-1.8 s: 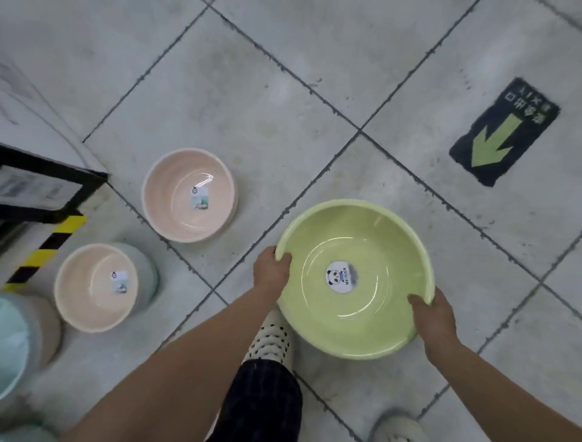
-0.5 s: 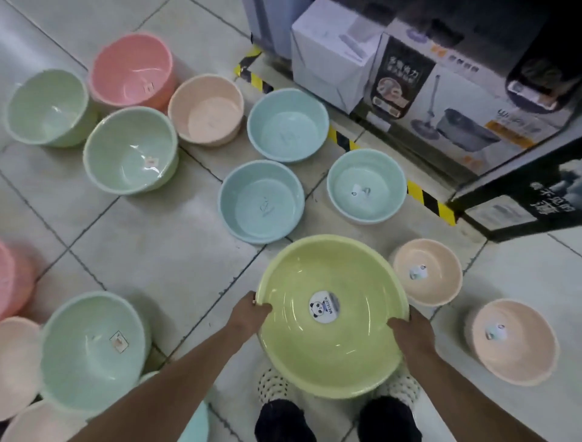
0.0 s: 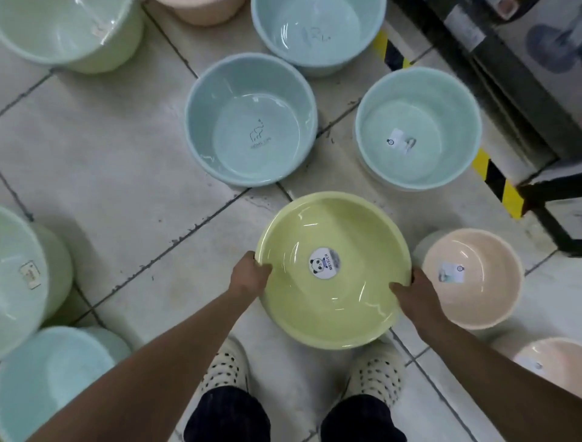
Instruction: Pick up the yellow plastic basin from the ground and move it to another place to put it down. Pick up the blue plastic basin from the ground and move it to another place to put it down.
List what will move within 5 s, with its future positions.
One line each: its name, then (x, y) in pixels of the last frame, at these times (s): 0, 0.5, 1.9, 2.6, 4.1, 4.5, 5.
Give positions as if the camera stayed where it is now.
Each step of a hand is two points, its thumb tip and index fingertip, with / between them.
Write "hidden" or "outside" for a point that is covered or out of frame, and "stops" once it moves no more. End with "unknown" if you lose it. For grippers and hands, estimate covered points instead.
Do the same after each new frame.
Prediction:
yellow plastic basin with panda sticker: (333, 270) (334, 266) (318, 273) stops
blue plastic basin stack with elephant print: (251, 119) (251, 119) (255, 126) (218, 37) (290, 17) outside outside
left hand: (267, 267)/(262, 263) (269, 271)/(263, 267) (209, 96)/(192, 89) outside outside outside outside
right hand: (391, 287)/(399, 273) (400, 281)/(408, 274) (289, 130)/(314, 144) (271, 54)/(282, 57) (342, 12)/(350, 17) outside outside

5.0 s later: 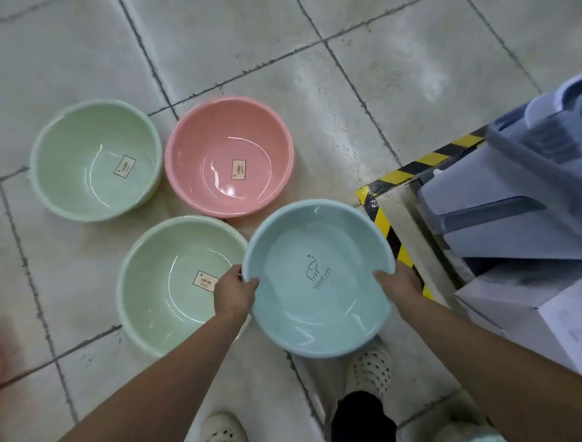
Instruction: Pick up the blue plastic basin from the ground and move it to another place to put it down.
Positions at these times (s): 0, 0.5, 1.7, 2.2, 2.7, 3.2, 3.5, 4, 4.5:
blue plastic basin stack with elephant print: (318, 277) (337, 275) outside hidden hidden outside outside outside outside
left hand: (257, 279)/(253, 277) (285, 279)/(283, 274) outside unknown
right hand: (376, 269)/(380, 265) (381, 269)/(385, 266) outside outside unknown

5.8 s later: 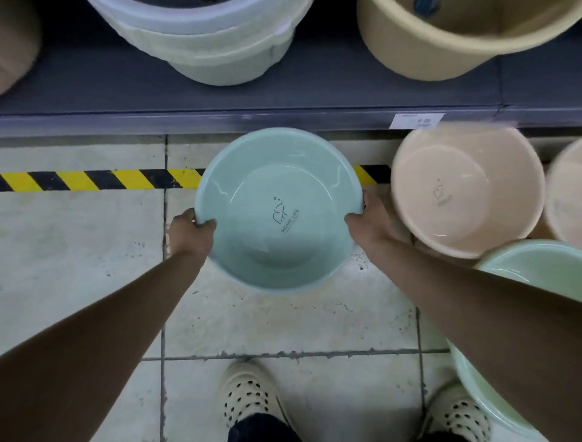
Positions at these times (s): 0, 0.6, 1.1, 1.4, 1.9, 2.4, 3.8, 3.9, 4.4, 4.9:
blue plastic basin stack with elephant print: (279, 209) (315, 219) (494, 170) (498, 180) (466, 215) (419, 247) outside outside outside outside
left hand: (216, 219)/(210, 219) (241, 224)/(235, 227) (413, 171)/(394, 168) (434, 165)/(424, 164) (409, 193)/(398, 194) (367, 236)/(361, 235) outside outside (580, 164)/(574, 165) outside
right hand: (353, 216)/(348, 197) (408, 230)/(410, 197) outside outside (561, 249)/(558, 222) (506, 278)/(506, 251) outside outside outside outside

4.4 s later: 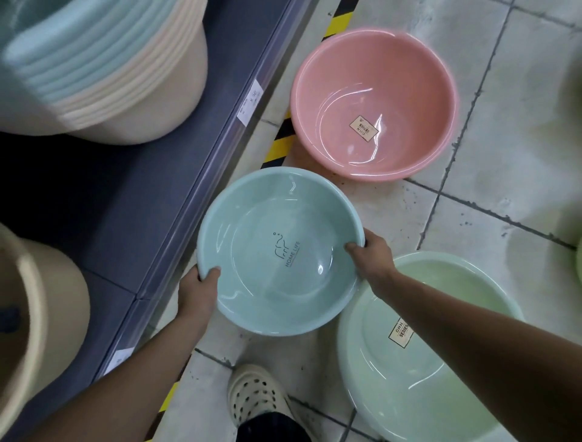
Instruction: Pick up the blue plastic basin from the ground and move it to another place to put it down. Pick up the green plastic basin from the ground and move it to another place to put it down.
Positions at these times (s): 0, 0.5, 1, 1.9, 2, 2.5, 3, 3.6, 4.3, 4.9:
blue plastic basin stack with elephant print: (281, 251) (416, 263) outside outside outside outside stops
green plastic basin stack with label: (427, 351) (427, 351) (427, 351) (427, 351) (427, 351) (427, 351) (431, 350) (432, 352) (459, 66) (381, 94)
left hand: (218, 268)/(218, 267) (335, 233)/(330, 223) outside outside outside outside (400, 319)/(378, 291) (373, 290)/(375, 285) outside (324, 35)/(315, 40)
right hand: (352, 247)/(344, 233) outside/(581, 278) outside outside outside outside (545, 424)/(552, 414) (553, 401)/(563, 406) outside (481, 77)/(493, 79)

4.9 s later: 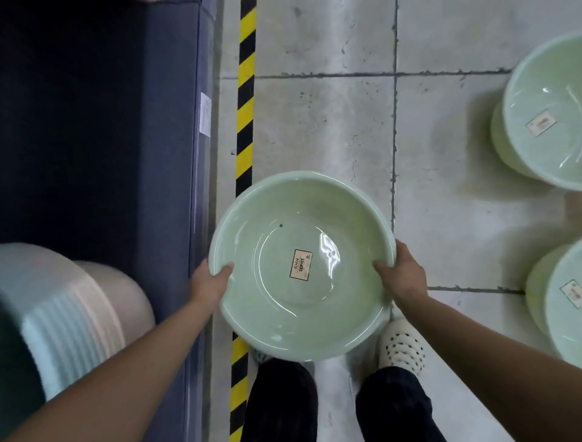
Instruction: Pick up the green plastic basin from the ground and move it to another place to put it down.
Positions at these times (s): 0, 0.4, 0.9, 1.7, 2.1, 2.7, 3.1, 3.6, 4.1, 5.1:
green plastic basin stack with label: (303, 265) (304, 264) (471, 279) outside outside outside outside outside (544, 119) outside
left hand: (232, 264)/(226, 260) (243, 261)/(236, 258) (378, 219)/(366, 203) outside outside outside outside (549, 67)/(534, 62) (509, 86)/(502, 82) outside
right hand: (377, 259)/(390, 240) (366, 272)/(375, 262) outside outside outside outside outside outside outside outside

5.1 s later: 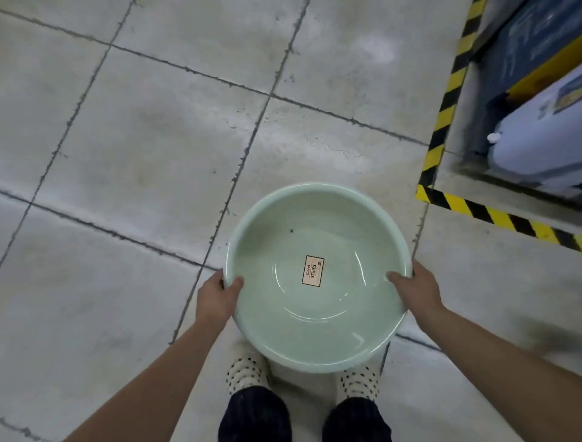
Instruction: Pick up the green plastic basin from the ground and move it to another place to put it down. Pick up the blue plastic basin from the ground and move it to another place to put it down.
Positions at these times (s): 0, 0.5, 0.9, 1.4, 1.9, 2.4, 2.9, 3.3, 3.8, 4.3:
blue plastic basin stack with elephant print: outside outside outside outside outside outside outside outside outside (527, 327)
green plastic basin stack with label: (317, 277) (322, 272) (374, 290) (433, 310) (453, 310) (447, 301) stops
left hand: (240, 277)/(239, 277) (268, 259)/(269, 252) (330, 264)/(332, 259) (410, 273)/(413, 270) (457, 298)/(438, 277) outside outside outside/(581, 379) outside (451, 305)/(439, 304)
right hand: (391, 275)/(393, 263) (385, 284)/(392, 276) (451, 318)/(457, 313) (508, 361)/(513, 359) outside/(581, 417) outside outside outside outside outside

